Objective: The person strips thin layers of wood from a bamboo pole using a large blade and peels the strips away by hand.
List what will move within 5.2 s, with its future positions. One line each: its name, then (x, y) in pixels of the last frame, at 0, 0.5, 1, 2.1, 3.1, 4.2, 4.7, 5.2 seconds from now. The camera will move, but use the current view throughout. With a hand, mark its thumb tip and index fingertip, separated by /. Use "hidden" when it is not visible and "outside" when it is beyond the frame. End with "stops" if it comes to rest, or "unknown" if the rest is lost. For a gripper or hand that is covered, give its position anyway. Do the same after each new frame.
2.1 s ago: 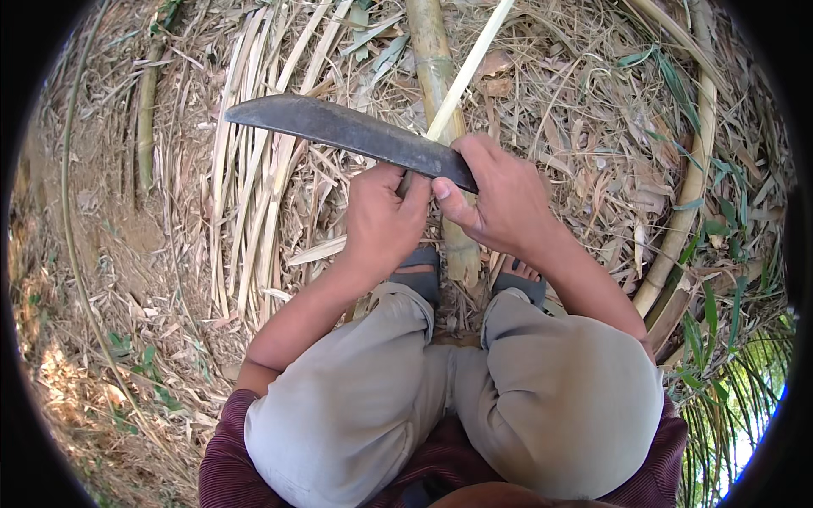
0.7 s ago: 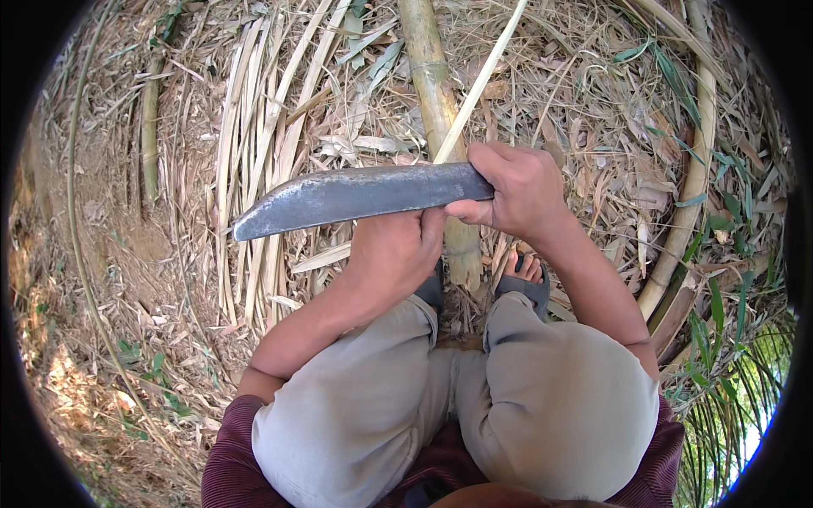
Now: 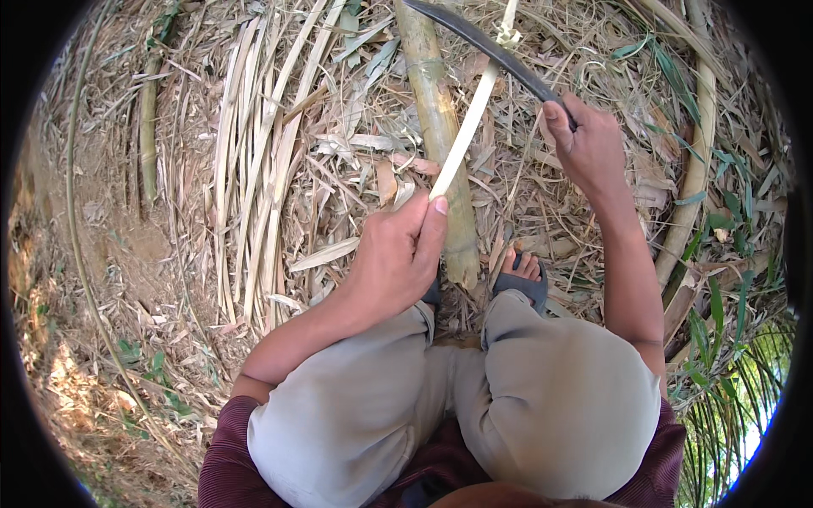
machete with wooden handle: (511, 62) (414, 135) (596, 34) (572, 41) (449, 94) (425, 102) (456, 97) (569, 158)
long thin pale bamboo strip: (441, 188) (441, 115) (412, 155) (444, 163) (422, 162) (404, 173) (420, 199) (324, 148)
left hand: (439, 200)/(430, 225) (438, 146)/(440, 182) (415, 165)/(424, 197) (440, 171)/(446, 214) (416, 173)/(427, 190) (404, 190)/(413, 211) (406, 201)/(411, 219) (316, 165)/(328, 183)
right hand: (531, 109)/(557, 126) (459, 169)/(504, 146) (596, 45)/(584, 88) (504, 66)/(514, 62) (456, 154)/(482, 149) (472, 153)/(501, 154) (489, 115)/(517, 138) (575, 184)/(594, 185)

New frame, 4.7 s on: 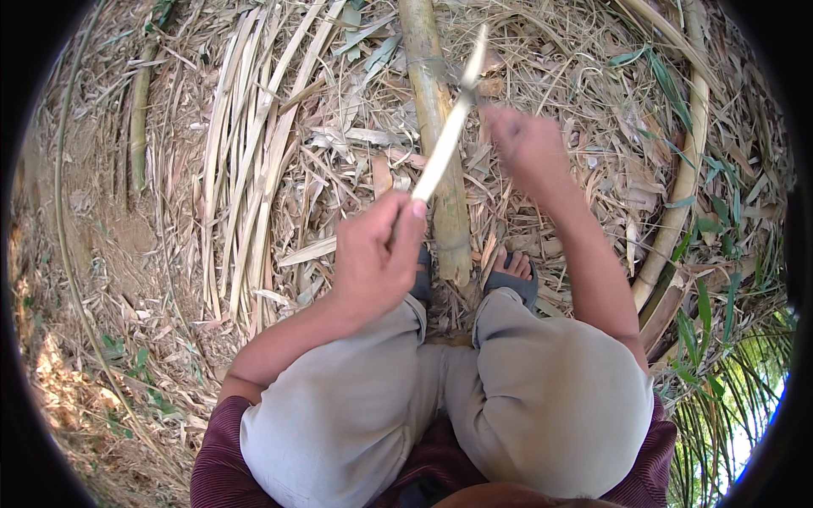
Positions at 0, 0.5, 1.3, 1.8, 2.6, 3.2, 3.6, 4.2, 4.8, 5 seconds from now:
machete with wooden handle: (465, 91) (564, 161) (574, 189) stops
long thin pale bamboo strip: (423, 190) (326, 136) hidden hidden hidden hidden hidden hidden hidden outside
left hand: (409, 192)/(412, 211) (317, 152)/(328, 172) (128, 398)/(124, 384) unknown
right hand: (492, 113)/(517, 137) (569, 186)/(586, 188) unknown

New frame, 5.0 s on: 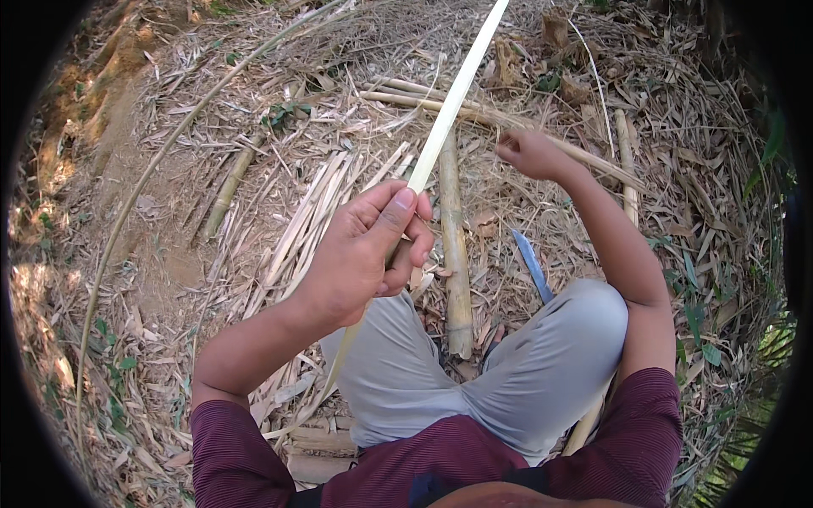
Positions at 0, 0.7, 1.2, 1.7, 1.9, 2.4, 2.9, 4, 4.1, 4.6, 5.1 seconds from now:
machete with wooden handle: (535, 271) (537, 278) (616, 235) (455, 127) (451, 148) (456, 162) (507, 113) (659, 97) (715, 103) (635, 127) (507, 146)
long thin pale bamboo strip: (410, 197) (470, 229) (469, 210) (507, 179) (489, 196) (497, 207) (508, 171) (519, 221) (514, 222) (505, 238) (502, 186)
left hand: (400, 189)/(422, 214) (480, 211)/(496, 222) (492, 191)/(501, 207) (518, 177)/(526, 187) (512, 191)/(518, 201) (518, 196)/(512, 212) (516, 186)/(527, 192) (521, 220)/(533, 226) (517, 217)/(529, 223) (528, 219)/(538, 231) (516, 185)/(524, 210)
right hand: (499, 157)/(507, 151) (541, 309)/(556, 291) (617, 282)/(625, 263) (536, 201)/(555, 174) (526, 209)/(548, 183) (538, 200)/(555, 176) (582, 156)/(593, 156) (637, 114)/(647, 124) (671, 115)/(674, 128) (593, 137)/(609, 167) (535, 208)/(557, 201)

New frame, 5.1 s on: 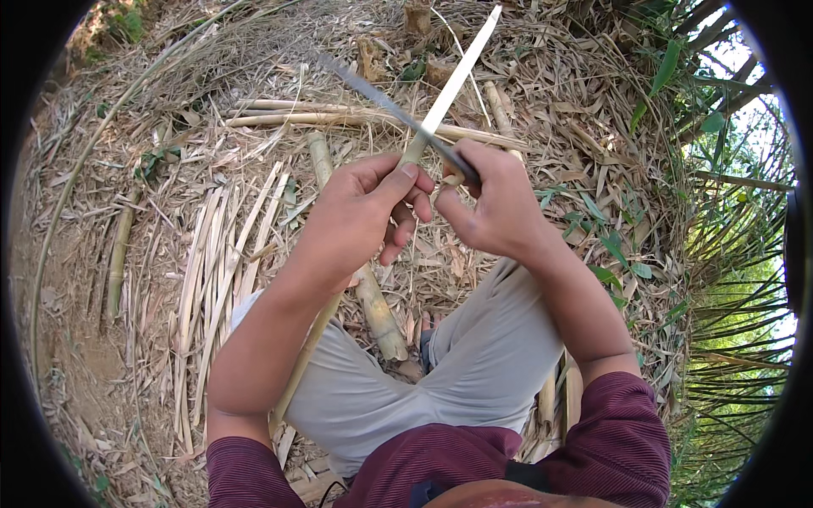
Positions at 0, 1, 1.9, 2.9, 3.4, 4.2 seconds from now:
machete with wooden handle: (413, 124) (511, 74) (375, 207) (376, 196) (432, 122) (494, 88)
long thin pale bamboo strip: (400, 175) (477, 254) (396, 232) (403, 226) (407, 205) (412, 212)
left hand: (415, 170)/(428, 194) (452, 239)/(449, 258) (419, 187)/(423, 188) (425, 206)/(429, 214) (430, 193)/(448, 196) (436, 211)/(450, 211)
right hand: (438, 189)/(458, 177) (494, 123)/(500, 133) (451, 202)/(458, 197) (453, 177)/(462, 173) (493, 170)/(505, 172) (472, 164)/(486, 177)

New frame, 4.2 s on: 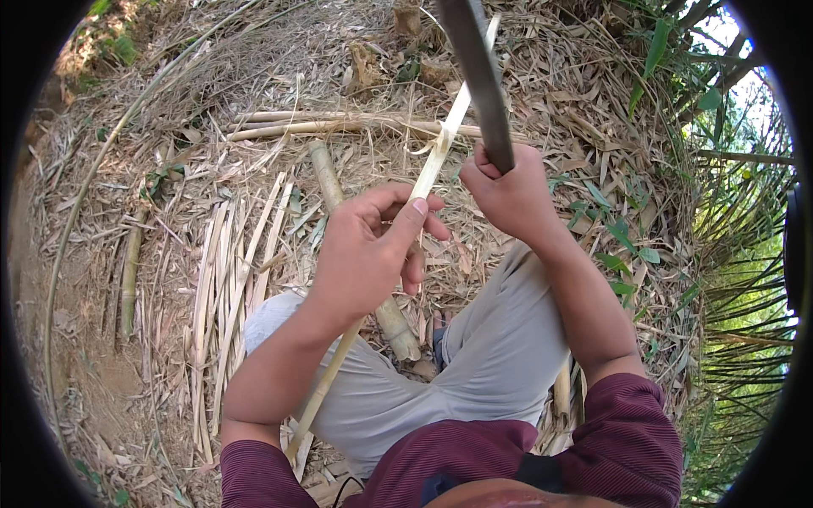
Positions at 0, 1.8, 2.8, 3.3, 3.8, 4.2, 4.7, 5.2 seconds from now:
machete with wooden handle: (483, 83) (388, 160) (467, 252) stops
long thin pale bamboo strip: (408, 213) (407, 195) (209, 293) (190, 190) outside outside outside (167, 2)
left hand: (430, 211)/(446, 209) (418, 202)/(429, 221) (249, 229)/(242, 226) (357, 118)/(341, 120) unknown
right hand: (467, 161)/(481, 173) (456, 200)/(487, 193) (482, 193)/(490, 180) (468, 91)/(453, 112) outside/(339, 52) (296, 67)/(284, 102) (291, 159)/(266, 155) (305, 208)/(268, 196)

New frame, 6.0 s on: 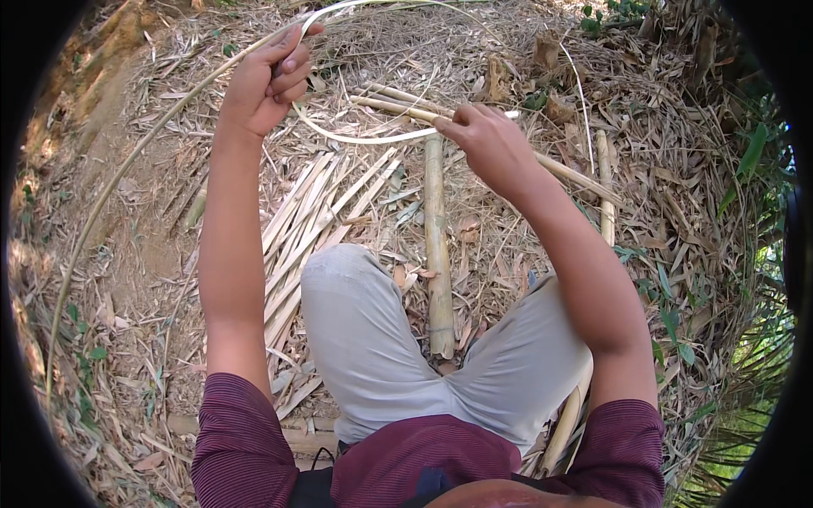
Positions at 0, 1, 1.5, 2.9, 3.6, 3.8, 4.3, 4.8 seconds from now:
machete with wooden handle: (533, 285) (533, 285) (533, 285) hidden (574, 238) (583, 134) (341, 226) (357, 246)
long thin pale bamboo strip: (302, 32) (316, 117) (307, 136) (386, 212) (370, 198) (384, 190) (396, 194) (411, 205)
left hand: (293, 30)/(320, 28) (319, 107)/(337, 112) (334, 131)/(348, 138) (391, 175)/(396, 214) (365, 176)/(384, 204) (388, 180)/(404, 211) (406, 221)/(418, 230) (416, 243)/(424, 240)
right hand: (462, 133)/(436, 120) (464, 166)/(443, 165) (491, 150)/(473, 143) (520, 347)/(526, 350) (584, 298)/(585, 298) (598, 205)/(605, 177) (430, 238)/(424, 198) (432, 237)/(443, 210)

